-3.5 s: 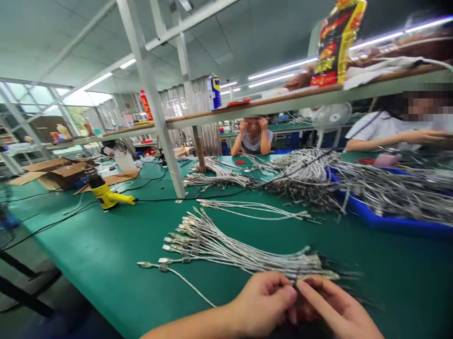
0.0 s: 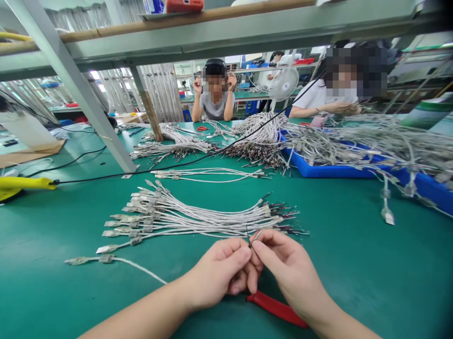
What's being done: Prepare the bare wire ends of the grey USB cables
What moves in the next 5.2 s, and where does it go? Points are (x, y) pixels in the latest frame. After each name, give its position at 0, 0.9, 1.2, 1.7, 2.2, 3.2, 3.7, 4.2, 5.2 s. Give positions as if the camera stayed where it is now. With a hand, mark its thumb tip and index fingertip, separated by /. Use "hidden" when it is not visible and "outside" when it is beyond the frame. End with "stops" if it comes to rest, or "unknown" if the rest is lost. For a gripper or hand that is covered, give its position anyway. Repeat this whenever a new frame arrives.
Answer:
left hand: (252, 243)/(255, 265) (259, 251)/(256, 266) (260, 250)/(254, 265) (253, 244)/(253, 264) (251, 240)/(250, 257) (253, 248)/(252, 252) (252, 247)/(252, 251) (248, 249)/(249, 254) (254, 249)/(251, 258)

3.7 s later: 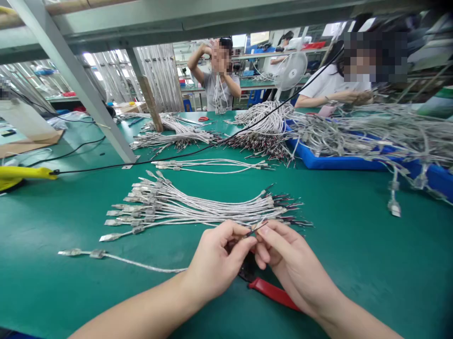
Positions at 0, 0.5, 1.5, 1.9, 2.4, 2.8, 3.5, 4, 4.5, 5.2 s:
left hand: (255, 237)/(255, 240) (251, 239)/(251, 243) (258, 239)/(254, 248) (257, 234)/(252, 243) (255, 235)/(252, 238) (255, 229)/(243, 237) (249, 236)/(242, 237) (246, 237)/(242, 234) (249, 236)/(243, 239) (253, 243)/(247, 246)
right hand: (258, 224)/(258, 236) (256, 229)/(255, 235) (257, 229)/(259, 238) (263, 223)/(264, 228) (255, 229)/(256, 234) (251, 234)/(248, 231) (253, 230)/(254, 234) (253, 231)/(252, 231) (249, 235)/(252, 237) (252, 236)/(255, 241)

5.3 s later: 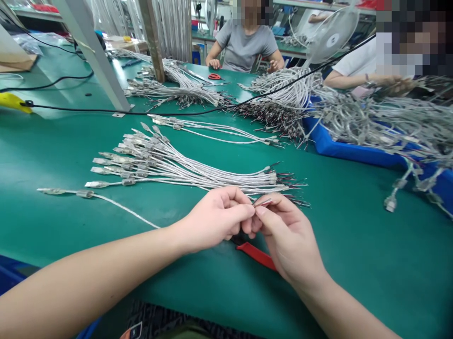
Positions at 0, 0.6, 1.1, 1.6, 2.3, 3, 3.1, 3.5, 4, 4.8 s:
grey USB cable: (149, 222) (148, 222) (145, 221) (144, 221) (140, 219) (139, 219) (138, 219) (135, 219) (144, 222) (145, 224)
left hand: (256, 211)/(250, 213) (256, 206)/(248, 210) (251, 196)/(240, 199) (261, 211)/(249, 213) (259, 213)/(255, 222) (258, 216)/(251, 221) (258, 219)/(250, 222) (258, 224)/(254, 229) (277, 207)/(253, 210) (264, 213)/(253, 209)
right hand: (256, 205)/(257, 210) (262, 202)/(260, 207) (264, 198)/(260, 200) (278, 197)/(275, 202) (268, 207)/(264, 209) (263, 214)/(261, 211) (265, 216)/(261, 213) (264, 212)/(264, 218) (265, 206)/(262, 206) (263, 198)/(264, 206)

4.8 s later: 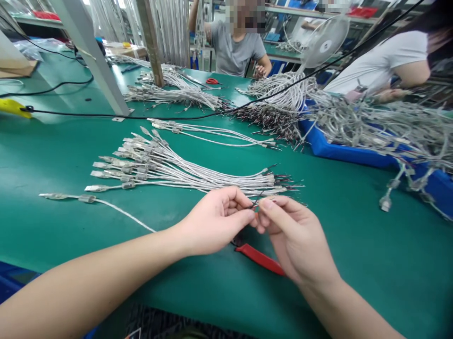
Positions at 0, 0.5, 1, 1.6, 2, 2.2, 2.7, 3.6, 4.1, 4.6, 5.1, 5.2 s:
grey USB cable: (147, 227) (148, 229) (148, 228) (153, 224) (152, 225) (153, 226) (146, 228) (145, 229) (142, 230) (142, 230) (137, 226) (138, 226)
left hand: (262, 215)/(252, 211) (268, 213)/(252, 214) (265, 214)/(249, 212) (261, 201)/(250, 203) (270, 202)/(252, 207) (262, 203)/(250, 207) (257, 203)/(246, 206) (258, 204)/(250, 223) (252, 209)/(249, 223) (253, 203)/(248, 216) (251, 205)/(252, 212) (251, 205)/(251, 210)
right hand: (261, 200)/(262, 208) (258, 200)/(259, 209) (257, 203)/(259, 213) (259, 205)/(257, 201) (258, 205)/(255, 205) (260, 204)/(257, 207) (262, 197)/(254, 205) (260, 199)/(260, 206) (254, 201)/(253, 207) (262, 200)/(253, 204) (257, 196)/(258, 205) (258, 197)/(259, 204)

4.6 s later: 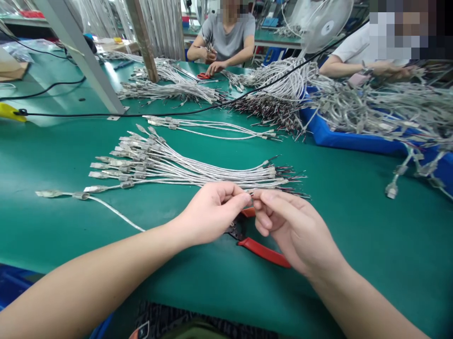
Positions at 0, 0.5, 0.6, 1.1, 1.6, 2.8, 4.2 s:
grey USB cable: (139, 228) (134, 224) (135, 224) (136, 223) (137, 223) (144, 217) (142, 221)
left hand: (253, 195)/(248, 209) (251, 198)/(252, 204) (251, 197)/(251, 202) (252, 198)/(249, 200) (250, 192)/(242, 199) (252, 191)/(249, 195) (252, 202)/(245, 202)
right hand: (261, 192)/(252, 196) (257, 188)/(258, 197) (257, 189)/(259, 196) (259, 188)/(264, 198) (266, 188)/(254, 192) (261, 182)/(259, 192) (253, 190)/(255, 212)

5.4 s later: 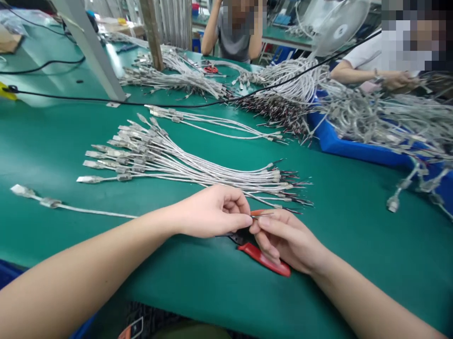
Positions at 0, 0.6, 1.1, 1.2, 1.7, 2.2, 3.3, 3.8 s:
grey USB cable: (127, 216) (144, 209) (126, 208) (116, 211) (147, 224) (149, 228) (161, 227) (154, 228)
left hand: (254, 223)/(248, 222) (259, 233)/(251, 239) (248, 230)/(241, 235) (241, 224)/(234, 227) (273, 221)/(261, 226) (266, 219)/(260, 230) (268, 213)/(258, 217) (264, 206)/(250, 213)
right hand: (258, 221)/(251, 233) (262, 235)/(255, 261) (263, 237)/(256, 263) (263, 235)/(258, 261) (262, 214)/(258, 212) (262, 212)/(265, 231) (266, 208)/(261, 213) (274, 207)/(262, 208)

